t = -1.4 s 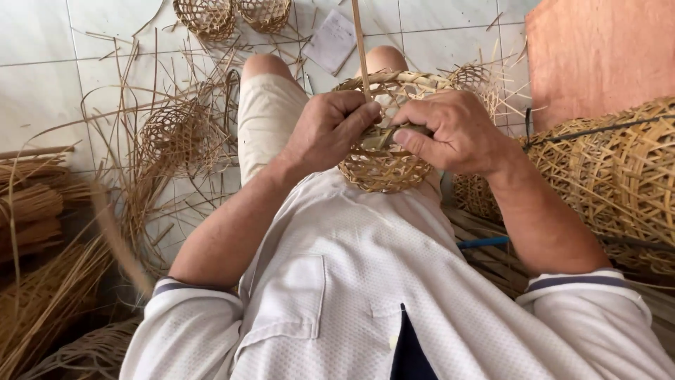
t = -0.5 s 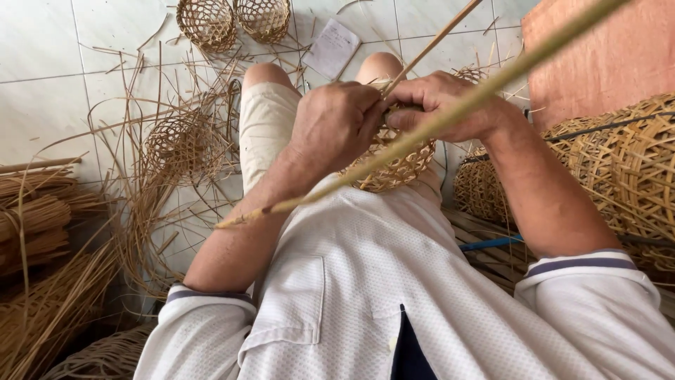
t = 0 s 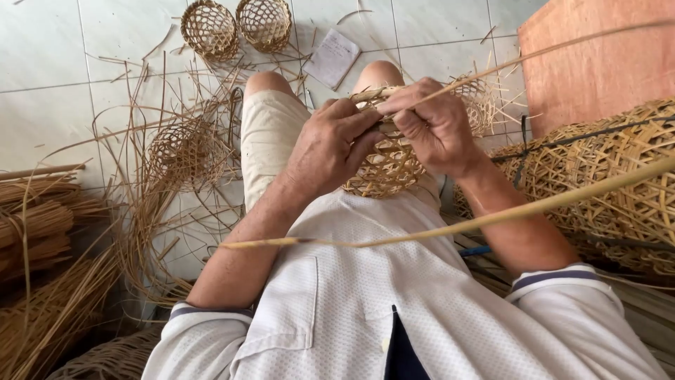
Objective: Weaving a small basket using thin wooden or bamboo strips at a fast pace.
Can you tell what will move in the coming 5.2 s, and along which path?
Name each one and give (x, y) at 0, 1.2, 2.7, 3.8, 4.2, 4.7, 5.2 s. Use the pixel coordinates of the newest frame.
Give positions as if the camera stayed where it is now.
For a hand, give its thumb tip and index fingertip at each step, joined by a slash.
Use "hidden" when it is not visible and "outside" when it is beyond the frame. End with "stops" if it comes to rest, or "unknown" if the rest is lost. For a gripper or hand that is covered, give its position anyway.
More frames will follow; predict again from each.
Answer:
small woven bamboo basket: (385, 142) (373, 140) (353, 111) (369, 118) (380, 128) (385, 121) (401, 155)
long thin bamboo strip: (527, 57) (491, 50) (512, 55) (422, 67) (356, 89) (359, 87) (363, 85)
left hand: (383, 136)/(381, 117) (369, 161)/(355, 148) (388, 195)/(372, 151) (396, 177)/(396, 150) (389, 148)/(384, 159) (382, 126)/(383, 134) (385, 117)/(387, 120)
right hand: (396, 116)/(382, 107) (433, 106)/(405, 138) (493, 94)/(467, 131) (418, 118)/(402, 114) (411, 174)/(400, 142) (403, 166)/(425, 157) (436, 151)/(438, 152)

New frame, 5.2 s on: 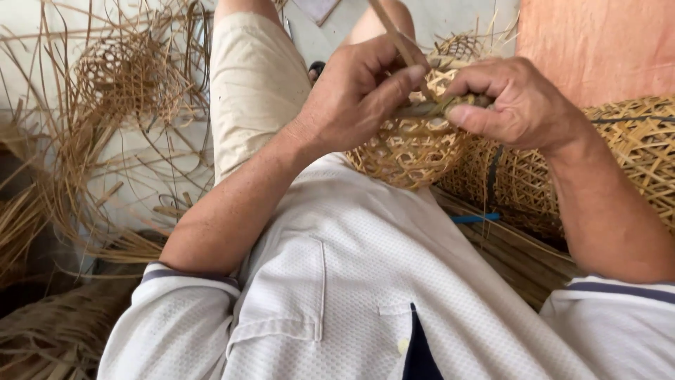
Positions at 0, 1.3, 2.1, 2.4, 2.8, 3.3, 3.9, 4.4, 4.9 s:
small woven bamboo basket: (413, 125) (408, 117) (417, 115) (414, 126) (418, 100) (423, 96) (431, 89) (446, 73) (463, 69)
long thin bamboo strip: (392, 32) (356, 258) (180, 167) (482, 34) (401, 164) (355, 240) (371, 239) (377, 226) (391, 220)
left hand: (414, 76)/(414, 80) (396, 170)/(410, 150) (443, 94)/(445, 94) (489, 31)/(478, 48) (449, 140)/(452, 135) (403, 180)/(420, 161) (408, 187)/(418, 171) (401, 197)/(404, 183) (405, 194)/(408, 190)
right hand: (455, 122)/(455, 123) (477, 95)/(438, 90) (450, 127)/(447, 122) (449, 118)/(445, 110) (463, 114)/(448, 112) (496, 100)/(449, 82) (450, 142)/(453, 124) (509, 145)/(484, 91) (557, 96)/(523, 98)

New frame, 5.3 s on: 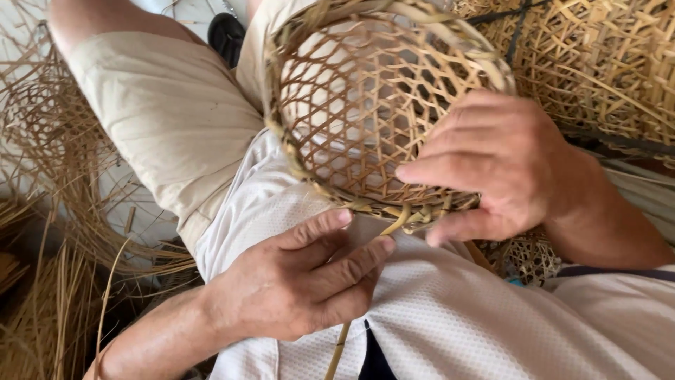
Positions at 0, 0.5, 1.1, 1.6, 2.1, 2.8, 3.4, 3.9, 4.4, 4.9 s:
small woven bamboo basket: (385, 108) (403, 105) (375, 174) (372, 169) (356, 168) (366, 164) (369, 165) (361, 177) (369, 185) (383, 193)
long thin bamboo strip: (346, 329) (329, 327) (299, 139) (289, 116) (312, 50) (327, 62) (290, 93) (267, 41) (378, 18) (508, 213)
left hand: (364, 272)/(363, 270) (352, 273)/(356, 259) (346, 214)/(342, 216) (307, 145)/(330, 138) (303, 21)/(313, 42) (315, 29)/(327, 60) (309, 102)/(320, 113) (324, 95)/(322, 117) (363, 133)/(351, 139) (380, 175)/(355, 150)
right hand: (438, 233)/(412, 178) (407, 224)/(389, 187) (430, 173)/(389, 165) (442, 129)/(388, 119) (412, 122)/(406, 121) (408, 118)/(412, 130) (405, 130)/(393, 137) (377, 122)/(377, 127) (370, 130)/(365, 130) (368, 135)/(358, 141)

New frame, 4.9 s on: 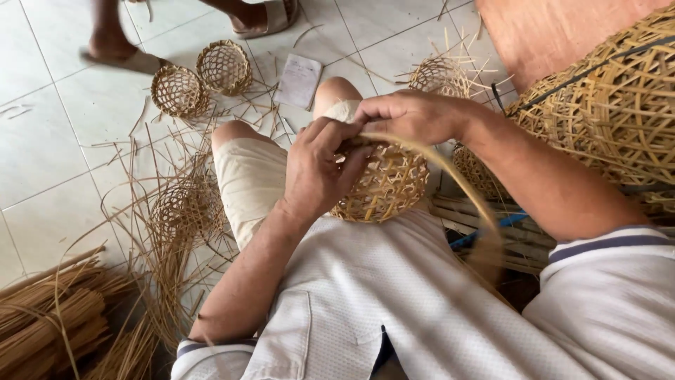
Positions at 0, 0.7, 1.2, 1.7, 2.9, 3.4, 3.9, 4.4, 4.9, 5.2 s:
small woven bamboo basket: (378, 171) (368, 166) (350, 161) (342, 160) (334, 139) (326, 96) (321, 82) (333, 122) (311, 136) (284, 115)
long thin bamboo strip: (464, 185) (457, 46) (457, 41) (444, 37) (524, 202) (490, 136) (451, 98) (494, 184) (495, 178) (448, 136)
left hand: (374, 150)/(359, 133) (371, 155)/(361, 138) (376, 165)/(355, 135) (361, 168)/(349, 156) (364, 179)/(357, 154) (358, 146)/(348, 108) (345, 140)/(336, 104) (330, 124)/(325, 135) (303, 137)/(303, 141) (278, 115)/(279, 123)
right hand: (369, 131)/(364, 141) (390, 116)/(379, 133) (417, 119)/(403, 154) (417, 123)/(396, 161) (486, 107)/(471, 169) (457, 74)/(456, 139) (419, 35)/(427, 113) (420, 78)/(411, 138) (475, 125)/(440, 99) (407, 256)/(359, 199)

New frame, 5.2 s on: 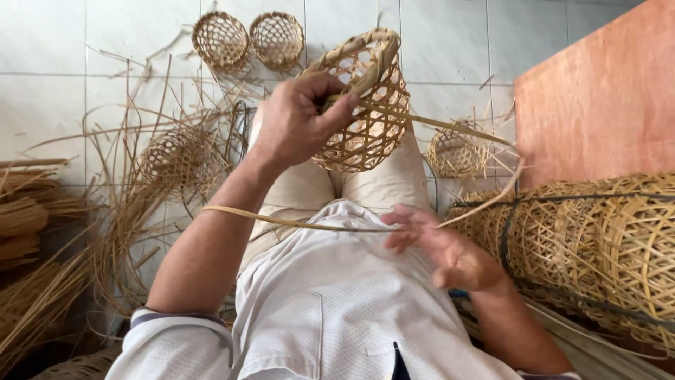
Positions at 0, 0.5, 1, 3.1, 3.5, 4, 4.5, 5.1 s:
small woven bamboo basket: (356, 101) (243, 48) (160, 53) (167, 94) (207, 110) (266, 160) (285, 170) (284, 166)
long thin bamboo strip: (512, 182) (549, 112) (248, 34) (376, 55) outside (481, 264) (466, 259) (425, 284)
left hand: (353, 99)/(346, 107) (249, 71)/(243, 79) (135, 48)/(135, 64) (99, 84)/(110, 91) (145, 94)/(157, 101) (239, 148)/(241, 152) (281, 217)/(282, 201) (271, 194)/(268, 182)
right hand: (437, 281)/(396, 210) (609, 148)/(601, 155) (571, 133)/(574, 121) (560, 168)/(553, 171) (531, 146)/(508, 136) (485, 133)/(475, 111) (573, 78)/(558, 76) (478, 123)/(462, 100)

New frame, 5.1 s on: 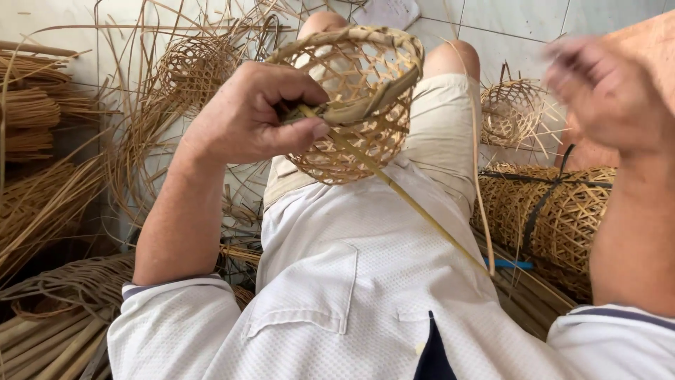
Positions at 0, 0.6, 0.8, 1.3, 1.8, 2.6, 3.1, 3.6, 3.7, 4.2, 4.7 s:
small woven bamboo basket: (346, 103) (280, 54) (310, 92) (339, 110) (334, 109) (334, 111) (336, 111) (335, 117) (334, 114) stops
long thin bamboo strip: (487, 253) (473, 188) (482, 213) (459, 206) (476, 198) (478, 201) (476, 234) (591, 195) (543, 195) (471, 202) (518, 197)
left hand: (328, 132)/(323, 119) (242, 70)/(239, 65) (285, 101)/(281, 100) (332, 146)/(328, 135) (318, 125)/(315, 117) (320, 125)/(315, 119) (326, 111)/(325, 106) (335, 125)/(337, 118) (334, 121)/(335, 118) (340, 117)/(321, 116) (342, 117)/(316, 119)
right hand: (556, 91)/(545, 62) (482, 187)/(478, 198) (476, 177)/(470, 174) (528, 84)/(524, 72) (495, 99)/(483, 92) (488, 264)/(468, 221) (487, 274)/(471, 257) (423, 182)/(428, 181) (396, 161)/(395, 159) (373, 154)/(373, 157) (379, 146)/(384, 148)

